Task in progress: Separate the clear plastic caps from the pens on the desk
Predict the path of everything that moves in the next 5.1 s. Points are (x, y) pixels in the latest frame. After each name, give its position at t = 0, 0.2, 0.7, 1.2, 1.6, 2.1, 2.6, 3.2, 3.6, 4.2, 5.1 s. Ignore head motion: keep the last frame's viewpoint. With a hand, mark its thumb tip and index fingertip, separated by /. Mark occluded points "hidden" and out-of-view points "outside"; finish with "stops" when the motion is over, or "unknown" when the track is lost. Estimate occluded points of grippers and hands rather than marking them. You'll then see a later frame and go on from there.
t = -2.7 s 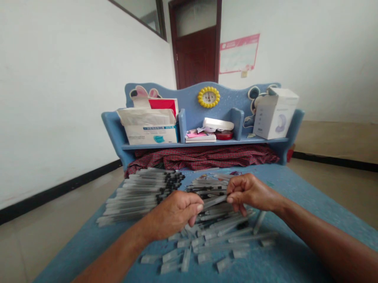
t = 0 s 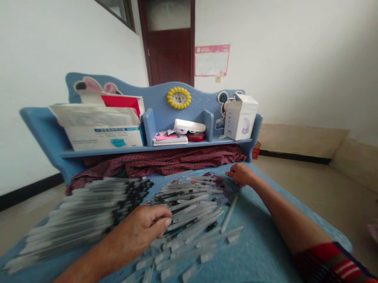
translucent pen with black end: (176, 215) (176, 215) (178, 217) (175, 219) (173, 221) (165, 233) (154, 249) (202, 207) (202, 201) (202, 207) (235, 235)
thin clear pen tube: hidden hidden hidden hidden (190, 214) (216, 191) (233, 176) (220, 178) (222, 178) (224, 166) (227, 184)
left hand: (170, 220)/(168, 233) (171, 220)/(168, 233) (171, 221)/(169, 235) (167, 226)/(167, 232) (167, 227)/(158, 240) unknown
right hand: (225, 174)/(233, 179) (217, 175)/(222, 181) (197, 212)/(198, 213) (201, 211)/(203, 214) (196, 220)/(201, 218) outside (238, 182)/(243, 192) (220, 181)/(228, 186) (222, 181)/(228, 186) (224, 167)/(226, 173) (227, 183)/(234, 186)

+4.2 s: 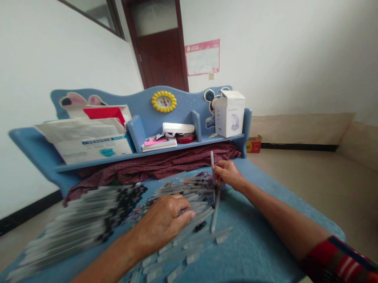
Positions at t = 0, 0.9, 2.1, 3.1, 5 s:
translucent pen with black end: (185, 211) (219, 236) hidden hidden hidden
thin clear pen tube: (213, 167) (218, 184) (227, 175) (220, 178) (223, 182)
left hand: (194, 212)/(189, 223) (223, 246)/(216, 252) (224, 185)/(225, 182) (220, 209)/(216, 209) unknown
right hand: (212, 168)/(215, 174) (219, 182)/(225, 185) (227, 176)/(230, 181) (222, 179)/(228, 185) (224, 180)/(230, 185)

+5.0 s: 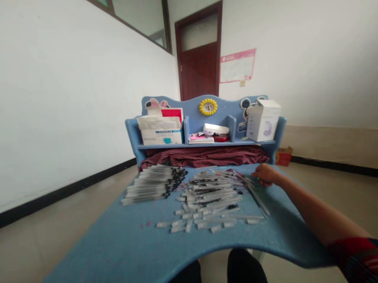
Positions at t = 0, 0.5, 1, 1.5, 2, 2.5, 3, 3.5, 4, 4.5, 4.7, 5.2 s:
translucent pen with black end: hidden hidden (146, 205) (153, 192) hidden hidden hidden hidden hidden hidden hidden hidden
thin clear pen tube: (248, 176) (238, 175) hidden hidden hidden hidden hidden hidden hidden hidden hidden hidden
translucent pen with black end: hidden hidden hidden hidden (173, 174) (208, 174) (210, 177) (209, 175) (210, 175) (210, 176) (210, 178) (210, 181)
right hand: (250, 175)/(255, 180) (241, 170)/(245, 175) (217, 175)/(223, 180) (222, 171)/(226, 176) (220, 161)/(224, 167) (215, 172)/(225, 181) (215, 177)/(222, 180) (215, 172)/(219, 180) (217, 171)/(220, 180) (216, 175)/(217, 176) (217, 176)/(223, 179) (229, 180)/(230, 180)

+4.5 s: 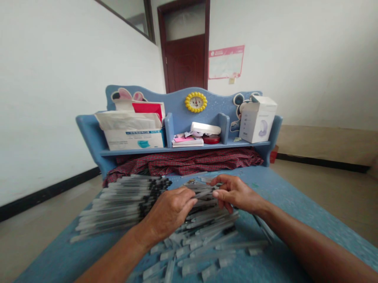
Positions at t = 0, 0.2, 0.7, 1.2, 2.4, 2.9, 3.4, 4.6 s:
translucent pen with black end: (202, 193) (202, 196) (202, 199) (205, 202) (208, 206) (207, 212) hidden (268, 203)
thin clear pen tube: hidden hidden hidden hidden hidden (220, 211) (258, 192) (276, 218)
left hand: (195, 200)/(196, 202) (196, 201)/(196, 205) (196, 204)/(196, 208) (199, 207)/(201, 209) (200, 210)/(204, 213) (204, 217)/(195, 228) unknown
right hand: (211, 193)/(212, 192) (213, 194)/(219, 197) (227, 195)/(227, 195) (213, 199)/(221, 207) (213, 209)/(213, 206) (225, 216)/(232, 220) (272, 201)/(280, 216) (273, 212)/(278, 217)

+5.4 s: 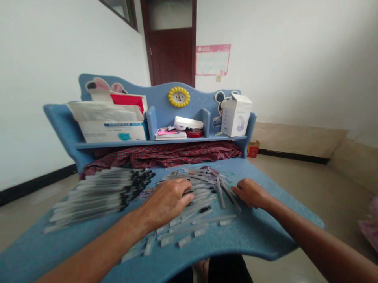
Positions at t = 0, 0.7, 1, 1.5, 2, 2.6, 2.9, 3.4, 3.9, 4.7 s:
translucent pen with black end: (189, 191) (175, 195) (175, 197) (174, 196) (169, 193) (120, 180) hidden hidden hidden hidden
thin clear pen tube: (232, 194) (220, 189) (217, 187) (204, 179) (208, 179) hidden hidden hidden hidden hidden
translucent pen with black end: hidden hidden hidden hidden hidden hidden hidden (118, 192) (170, 187) (173, 190)
left hand: (192, 195)/(190, 197) (176, 199)/(175, 202) (175, 201)/(175, 203) (173, 200)/(174, 202) (168, 195)/(168, 197) (124, 183)/(122, 185) (109, 195)/(112, 194) (108, 194)/(114, 196) (157, 190)/(163, 188) (163, 194)/(163, 197)
right hand: (233, 188)/(239, 200) (221, 189)/(225, 193) (220, 192)/(224, 196) (211, 181)/(213, 183) (210, 178)/(214, 181) (214, 180)/(217, 182) (209, 180)/(213, 182) (194, 175)/(199, 182) (178, 187)/(186, 196) (185, 184)/(193, 194)

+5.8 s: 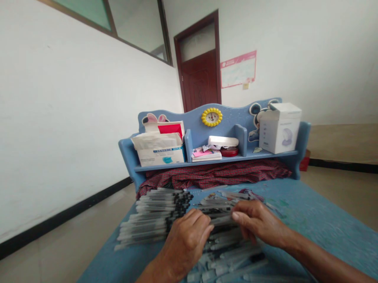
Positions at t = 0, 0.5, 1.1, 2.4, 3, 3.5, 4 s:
translucent pen with black end: (219, 220) (220, 220) (220, 217) (205, 203) (215, 211) (225, 232) (187, 216)
thin clear pen tube: hidden hidden hidden hidden (233, 207) (240, 231) (305, 211)
left hand: (210, 226)/(211, 231) (210, 224)/(212, 229) (211, 225)/(212, 229) (198, 211)/(199, 215) (211, 221)/(213, 218) (219, 234)/(209, 249) (207, 225)/(193, 248)
right hand: (230, 216)/(237, 226) (231, 215)/(237, 222) (238, 214)/(239, 211) (246, 201)/(253, 208) (240, 213)/(241, 218) (252, 235)/(261, 245) (317, 226)/(340, 246)

